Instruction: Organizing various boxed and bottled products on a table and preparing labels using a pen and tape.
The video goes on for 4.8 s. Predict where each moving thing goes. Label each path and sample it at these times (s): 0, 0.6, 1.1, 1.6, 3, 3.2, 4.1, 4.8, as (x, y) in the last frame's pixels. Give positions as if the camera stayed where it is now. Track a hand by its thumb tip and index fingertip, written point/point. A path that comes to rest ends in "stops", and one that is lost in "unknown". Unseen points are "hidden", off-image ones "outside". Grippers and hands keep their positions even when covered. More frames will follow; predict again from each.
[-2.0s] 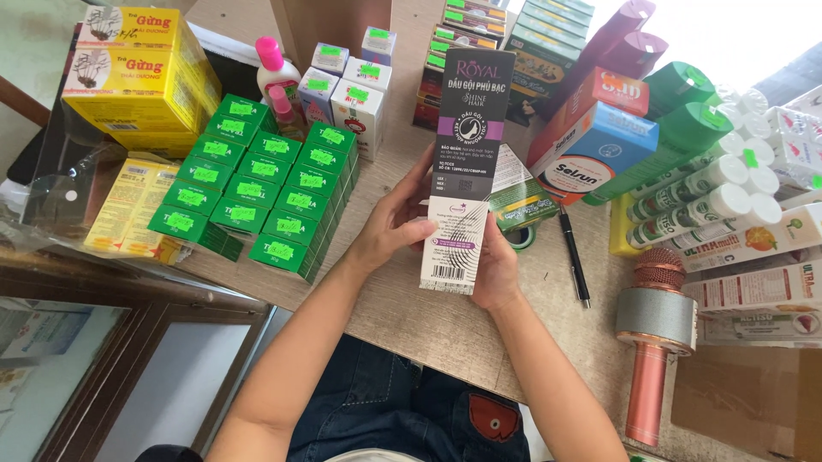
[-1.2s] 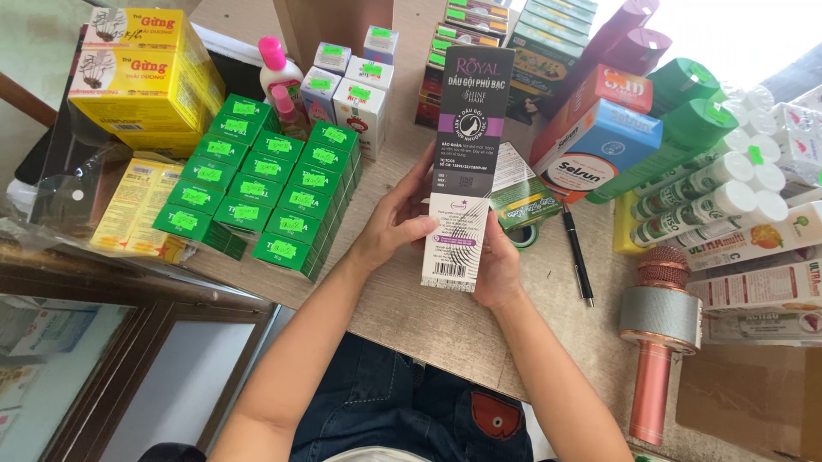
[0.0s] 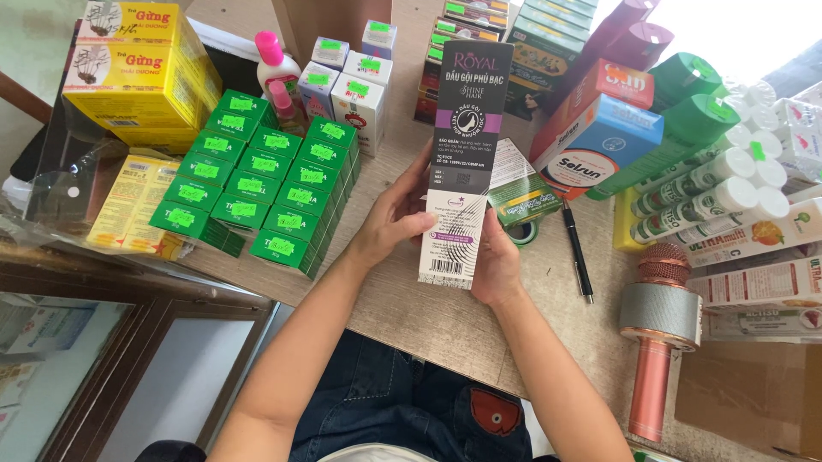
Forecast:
black and white Royal shampoo box: (462, 162) (453, 158) (408, 169) (427, 93) (406, 88) stops
single green and yellow box: (520, 184) (520, 184) (520, 184) (520, 184) (506, 178) (482, 172) (492, 168) (519, 218)
roll of green label tape: (520, 231) (520, 231) (520, 231) (520, 231) (520, 231) (515, 234) (579, 227) (577, 241)
left hand: (428, 222)/(434, 141) (427, 216)/(431, 158) (422, 264)/(375, 194) (432, 183)/(384, 135) (465, 187)/(485, 160) (461, 182)/(467, 155) (467, 181)/(461, 158) (477, 212)/(486, 187)
right hand: (494, 209)/(452, 199) (470, 235)/(459, 194) (434, 259)/(440, 203) (439, 251)/(444, 204) (571, 204)/(570, 195) (535, 212)/(548, 191) (575, 210)/(581, 210) (538, 66)/outside

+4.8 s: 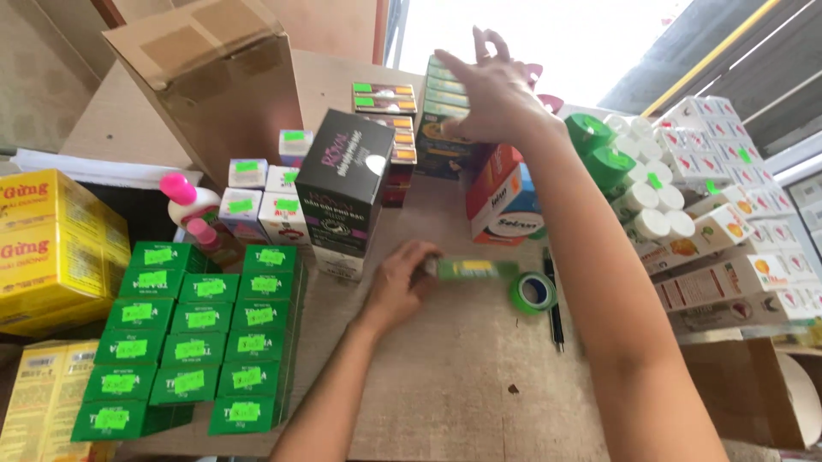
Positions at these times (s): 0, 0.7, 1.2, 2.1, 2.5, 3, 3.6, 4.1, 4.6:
single green and yellow box: (473, 271) (480, 290) (481, 290) (515, 297) (535, 283) (481, 281) (477, 293) (458, 310) (453, 288)
row of five green and yellow boxes: (446, 109) (441, 155) (459, 233) (505, 278) stops
left hand: (433, 275)/(435, 250) (435, 292)/(447, 267) (447, 307)/(441, 280) (435, 297)/(442, 282) (435, 303)/(443, 281) (442, 333)/(445, 318) (445, 323)/(424, 341) (446, 333)/(427, 348) (433, 330)/(432, 315)
right hand: (448, 133)/(439, 50) (441, 180)/(401, 78) (445, 266)/(398, 159) (530, 307)/(533, 292) (584, 301)/(574, 275) (527, 299)/(519, 268) (503, 300)/(514, 276) (463, 315)/(489, 290) (469, 308)/(501, 261)

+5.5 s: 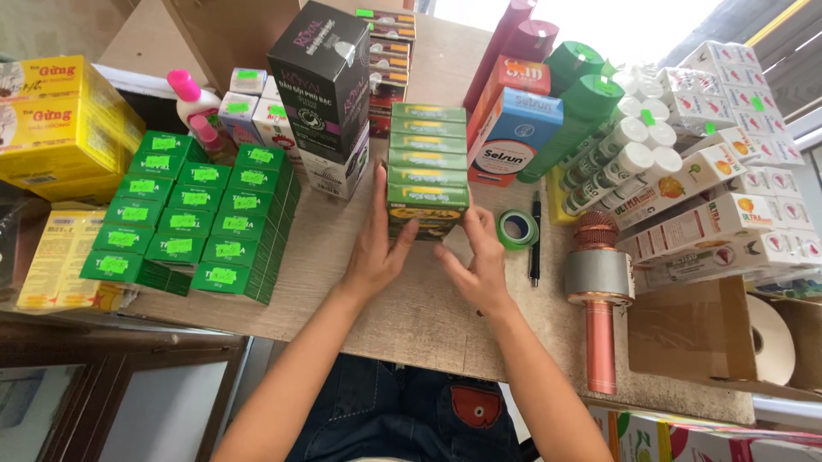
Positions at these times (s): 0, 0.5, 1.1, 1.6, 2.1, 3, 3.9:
left hand: (414, 222)/(376, 170) (397, 220)/(371, 172) (357, 195)/(362, 169) (380, 189)/(369, 167) (394, 192)/(377, 170) (374, 203)/(392, 169) (418, 239)/(386, 171)
right hand: (440, 248)/(459, 194) (456, 244)/(457, 235) (476, 218)/(458, 223) (484, 201)/(457, 224) (479, 204)/(462, 228) (478, 222)/(438, 205) (495, 216)/(474, 186)

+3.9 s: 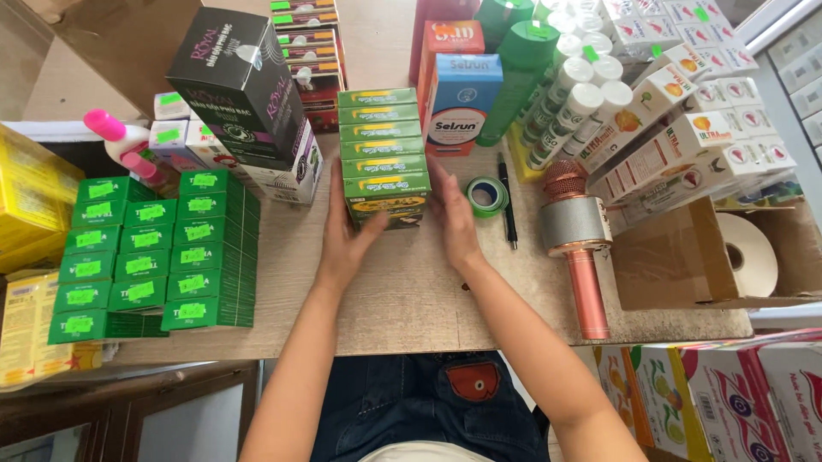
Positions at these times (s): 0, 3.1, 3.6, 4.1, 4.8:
single green and yellow box: (387, 199) hidden hidden hidden (328, 109)
row of five green and yellow boxes: (381, 132) hidden hidden hidden (327, 57)

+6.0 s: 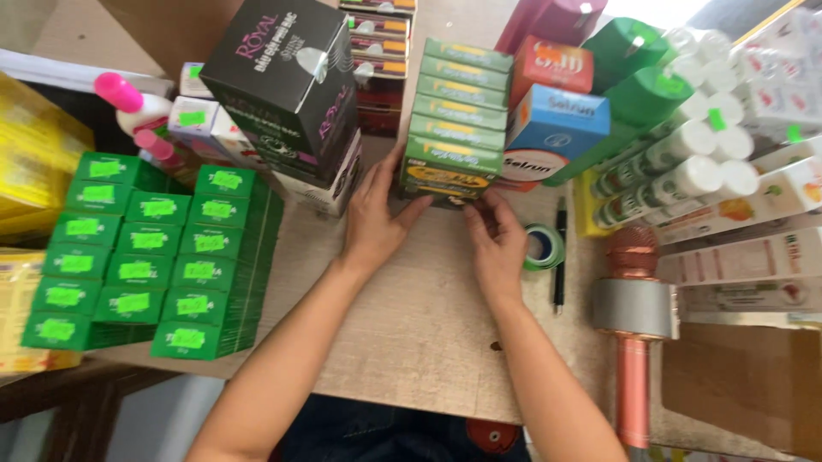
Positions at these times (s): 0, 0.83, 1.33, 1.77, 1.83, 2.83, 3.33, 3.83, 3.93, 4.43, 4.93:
single green and yellow box: (448, 171) (450, 152) (474, 175) stops
row of five green and yellow boxes: (460, 92) (488, 78) (494, 98) stops
roll of green label tape: (539, 246) (539, 246) (539, 246) (539, 246) (539, 246) (492, 245) (477, 228) (471, 224) (474, 227) (455, 247) (457, 236)
black pen: (560, 254) (560, 254) (560, 254) (560, 254) (560, 254) (571, 209) (569, 248) (532, 251) (543, 252) (540, 249) (502, 269)
left hand: (428, 198)/(401, 141) (418, 185)/(387, 140) (320, 333)/(309, 324) unknown
right hand: (471, 210)/(480, 189) (443, 220)/(493, 164) (451, 220)/(487, 168) (455, 222)/(490, 171) (454, 220)/(488, 170) (568, 241)/(567, 228) (575, 231)/(557, 219) (495, 252)/(534, 230) (524, 237)/(537, 227) (540, 239)/(537, 225) (483, 268)/(507, 248)

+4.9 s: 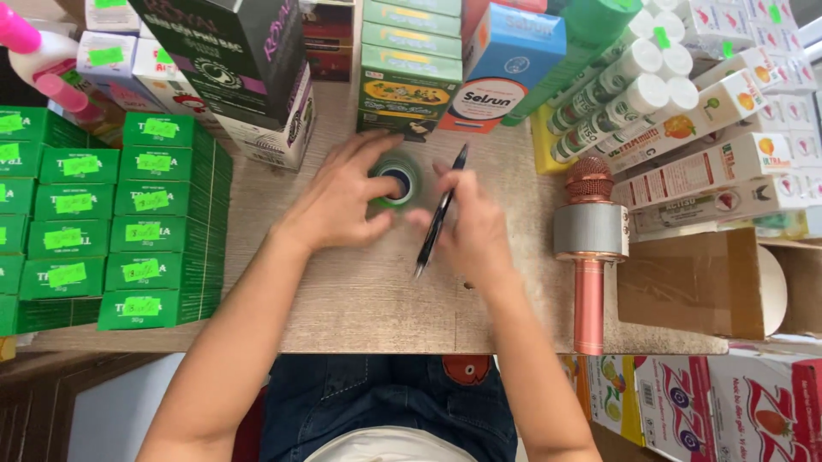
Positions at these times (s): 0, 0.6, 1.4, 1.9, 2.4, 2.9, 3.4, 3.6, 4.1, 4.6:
roll of green label tape: (394, 182) (403, 189) (393, 171) (379, 171) (387, 176) (385, 173) stops
black pen: (441, 212) (464, 219) (454, 215) (456, 238) (467, 232) (449, 285) (530, 269) (538, 272) (531, 266) (531, 274)
left hand: (384, 213)/(394, 194) (392, 212)/(394, 196) (386, 200)/(384, 182) (374, 200)/(400, 150) (402, 190)/(390, 149) (405, 221)/(426, 209) (419, 275)/(446, 243) (421, 284)/(441, 242) (426, 280)/(442, 244) (429, 268)/(446, 240)
right hand: (421, 212)/(442, 186) (451, 219)/(464, 201) (464, 218)/(456, 196) (465, 239)/(452, 230) (471, 236)/(464, 219) (454, 284)/(442, 271) (528, 268)/(513, 235) (545, 267)/(515, 232) (529, 256)/(490, 239) (529, 261)/(494, 245)

